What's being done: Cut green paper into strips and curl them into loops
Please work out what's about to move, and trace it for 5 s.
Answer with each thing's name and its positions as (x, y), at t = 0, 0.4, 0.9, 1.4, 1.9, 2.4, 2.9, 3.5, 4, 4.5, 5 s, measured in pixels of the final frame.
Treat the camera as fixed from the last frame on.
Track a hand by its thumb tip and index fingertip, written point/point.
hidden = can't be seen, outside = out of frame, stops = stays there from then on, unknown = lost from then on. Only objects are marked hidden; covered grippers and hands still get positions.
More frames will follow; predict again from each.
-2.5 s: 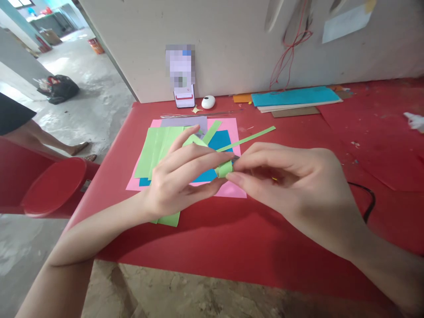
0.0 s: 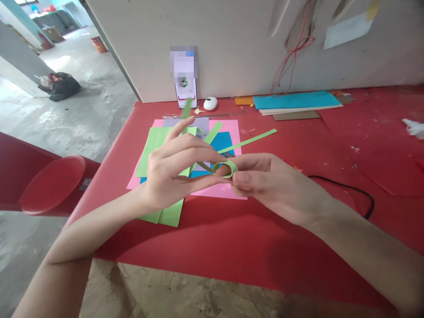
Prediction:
curled green paper strip: (225, 168) (223, 169) (225, 165) (226, 162) (228, 155) (233, 150) (237, 149) (232, 174) (231, 183) (228, 183) (227, 183)
left hand: (234, 173)/(225, 166) (236, 178)/(222, 168) (230, 173)/(221, 166) (225, 167)/(223, 161) (223, 166)/(211, 169) (223, 165)/(213, 174) (223, 166)/(213, 177) (219, 175)/(207, 187) (228, 178)/(228, 179) (230, 181)/(228, 181) (231, 186)/(220, 188)
right hand: (226, 175)/(224, 180) (225, 171)/(224, 180) (228, 162)/(224, 177) (226, 167)/(223, 164) (230, 156)/(229, 165) (235, 150)/(234, 160) (239, 144)/(241, 160) (229, 177)/(232, 187) (226, 179)/(228, 190) (225, 193)/(228, 196) (227, 188)/(237, 196)

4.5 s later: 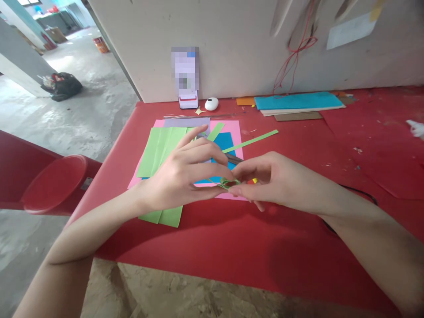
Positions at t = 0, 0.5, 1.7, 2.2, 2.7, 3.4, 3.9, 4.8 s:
curled green paper strip: (229, 185) (228, 185) (228, 176) (232, 172) (230, 181) (227, 182) (217, 185) (216, 169)
left hand: (231, 182)/(229, 183) (233, 188)/(221, 189) (230, 176)/(232, 175) (230, 180)/(223, 184) (229, 192)/(224, 165) (232, 187)/(232, 180) (240, 196)/(215, 182) (234, 175)/(215, 167)
right hand: (226, 195)/(229, 198) (228, 190)/(238, 198) (228, 175)/(236, 183) (227, 183)/(229, 185) (230, 187)/(234, 189) (230, 186)/(231, 188) (222, 196)/(215, 184) (223, 176)/(229, 177)

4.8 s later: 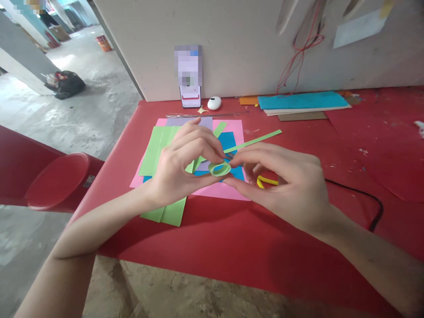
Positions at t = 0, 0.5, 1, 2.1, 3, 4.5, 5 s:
curled green paper strip: (220, 169) (230, 159) (239, 162) (243, 161) (239, 158) (240, 170) (221, 143)
left hand: (238, 175)/(219, 167) (232, 171)/(256, 122) (230, 170)/(238, 156) (226, 163)/(236, 153) (224, 156)/(224, 150) (227, 154)/(224, 161) (219, 140)/(211, 149)
right hand: (227, 175)/(233, 177) (233, 165)/(230, 154) (231, 169)/(245, 165) (237, 165)/(241, 161) (232, 165)/(241, 159) (231, 186)/(263, 193) (229, 164)/(246, 115)

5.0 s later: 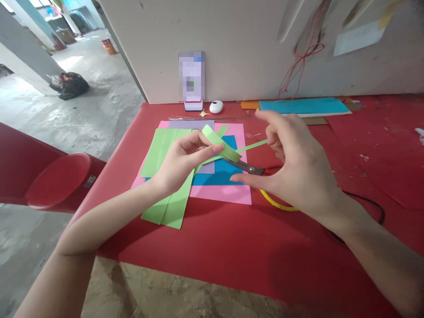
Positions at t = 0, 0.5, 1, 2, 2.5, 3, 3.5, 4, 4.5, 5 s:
curled green paper strip: (224, 148) (250, 159) (254, 162) (239, 141) (237, 142) (239, 156) (238, 176) (236, 193) (242, 190) (234, 195)
left hand: (222, 144)/(214, 152) (220, 143)/(231, 137) (240, 173)/(251, 172) (228, 151)/(230, 159) (223, 145)/(226, 153) (229, 164)/(227, 162) (224, 177)/(228, 178) (228, 183)/(230, 187) (223, 184)/(230, 195) (229, 194)/(228, 197)
right hand: (231, 168)/(249, 120) (243, 153)/(248, 165) (265, 135)/(268, 156) (258, 145)/(250, 118) (265, 156)/(242, 150) (269, 175)/(262, 185) (267, 189)/(264, 201) (251, 201)/(258, 214) (247, 184)/(237, 191) (240, 178)/(240, 188)

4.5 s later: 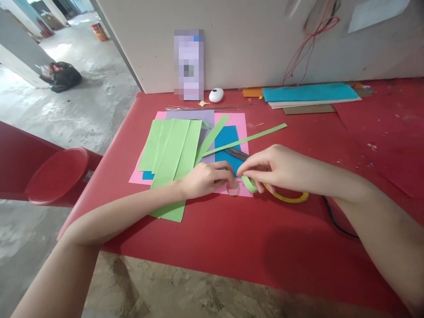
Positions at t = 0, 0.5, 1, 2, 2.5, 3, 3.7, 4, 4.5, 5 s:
curled green paper strip: (244, 183) (235, 187) (235, 192) (236, 186) (234, 186) (234, 184) (230, 182) (230, 172) (226, 161) (231, 163)
left hand: (224, 177)/(231, 187) (230, 186)/(229, 190) (231, 190)/(231, 194) (232, 196)/(236, 194) (235, 199)/(235, 183) (233, 200)/(243, 164) (233, 198)/(238, 173) (234, 188)/(240, 155) (204, 135)/(227, 139) (235, 172)/(237, 157)
right hand: (250, 176)/(238, 184) (242, 170)/(243, 180) (252, 184)/(250, 190) (262, 184)/(275, 198) (249, 186)/(256, 194) (251, 173)/(257, 182) (240, 175)/(248, 182) (239, 158)/(247, 162) (254, 132)/(275, 148) (236, 151)/(241, 158)

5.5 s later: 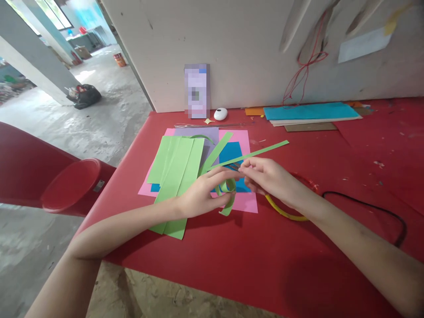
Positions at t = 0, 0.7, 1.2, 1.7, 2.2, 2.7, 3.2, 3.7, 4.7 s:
curled green paper strip: (228, 188) (228, 192) (227, 182) (218, 192) stops
left hand: (231, 191)/(247, 177) (242, 206)/(247, 169) unknown
right hand: (239, 168)/(245, 174) (221, 181)/(217, 168) (223, 174)/(219, 173) (213, 184)/(212, 187) stops

